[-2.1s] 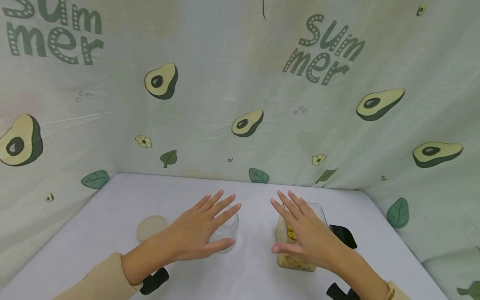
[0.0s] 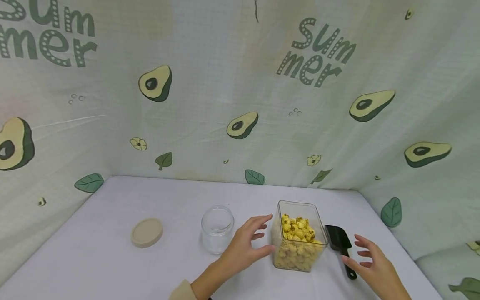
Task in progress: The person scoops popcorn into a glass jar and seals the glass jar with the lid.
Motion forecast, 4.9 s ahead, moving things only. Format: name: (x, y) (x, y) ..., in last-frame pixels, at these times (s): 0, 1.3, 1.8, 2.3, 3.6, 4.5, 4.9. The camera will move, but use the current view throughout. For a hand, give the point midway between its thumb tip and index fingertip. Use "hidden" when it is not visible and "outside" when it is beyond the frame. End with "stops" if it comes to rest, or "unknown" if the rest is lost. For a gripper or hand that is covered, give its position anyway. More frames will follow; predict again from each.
black plastic scoop: (342, 245) (344, 246) (345, 245) (349, 245) (352, 207) (335, 210) (326, 217)
left hand: (277, 234) (287, 236) stops
right hand: (353, 248) (356, 276) (361, 275) (372, 266) (381, 202) (340, 207) (333, 210)

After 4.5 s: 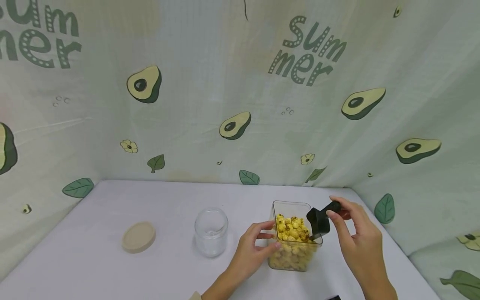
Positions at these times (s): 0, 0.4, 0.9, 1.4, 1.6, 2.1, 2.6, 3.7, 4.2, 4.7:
black plastic scoop: (323, 217) (316, 221) (314, 220) (305, 222) (305, 222) (309, 223) (307, 223) (302, 221) stops
right hand: (334, 207) (327, 210) (330, 209) (324, 211) (322, 211) (332, 214) (330, 214) (326, 215) stops

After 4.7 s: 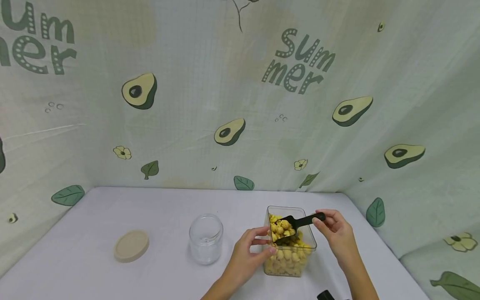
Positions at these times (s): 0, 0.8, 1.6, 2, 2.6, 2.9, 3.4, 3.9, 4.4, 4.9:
black plastic scoop: (295, 223) (295, 225) (296, 222) (297, 221) (298, 218) (298, 218) (301, 217) (304, 215) (307, 213) (307, 209)
right hand: (320, 219) (318, 220) (321, 219) (323, 219) (324, 217) (324, 217) (328, 218) (331, 217) (336, 215) (337, 212)

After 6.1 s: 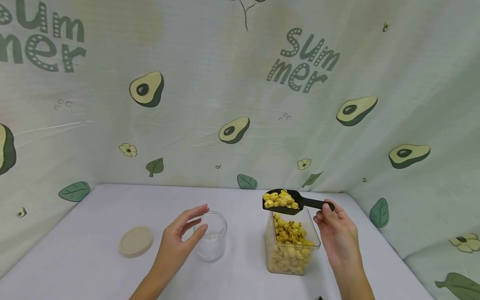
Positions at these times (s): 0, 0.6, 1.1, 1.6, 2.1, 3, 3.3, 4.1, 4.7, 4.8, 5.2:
black plastic scoop: (296, 202) (277, 195) (261, 195) (255, 198) (249, 202) (245, 208) (245, 209) (242, 209) (244, 207) (247, 205) (261, 201)
left hand: (206, 219) (196, 225) (201, 232) stops
right hand: (329, 205) (308, 198) (290, 197) (285, 199) (278, 201) (272, 204) (272, 204) (262, 208) (269, 205) (273, 203) (290, 199)

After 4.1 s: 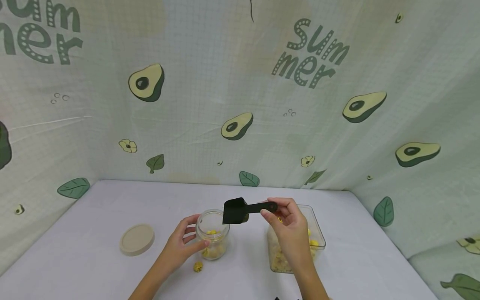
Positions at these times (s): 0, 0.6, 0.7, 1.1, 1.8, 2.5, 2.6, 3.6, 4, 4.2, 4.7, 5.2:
black plastic scoop: (246, 209) (249, 207) (252, 205) (266, 201) (296, 195) (320, 203) (321, 205) (320, 220) (313, 228) (312, 231) stops
left hand: (205, 231) (206, 230) (206, 230) (205, 231) (218, 231) (262, 245) (269, 244) (282, 233) stops
right hand: (267, 208) (275, 205) (278, 204) (296, 199) (330, 194) (349, 193) (347, 193) (325, 198) (313, 207) (313, 211) (320, 212) (327, 217)

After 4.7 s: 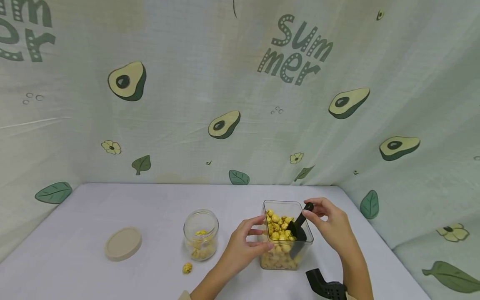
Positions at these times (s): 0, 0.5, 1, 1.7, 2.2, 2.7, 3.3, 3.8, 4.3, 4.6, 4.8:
black plastic scoop: (298, 227) (296, 228) (294, 228) (292, 226) (290, 222) (292, 218) (296, 216) (298, 215) (302, 212) (305, 211) (305, 209)
right hand: (307, 209) (314, 214) (313, 219) (314, 218) (312, 217) (316, 213) (320, 213) (324, 213) (329, 212) (331, 211) (333, 209)

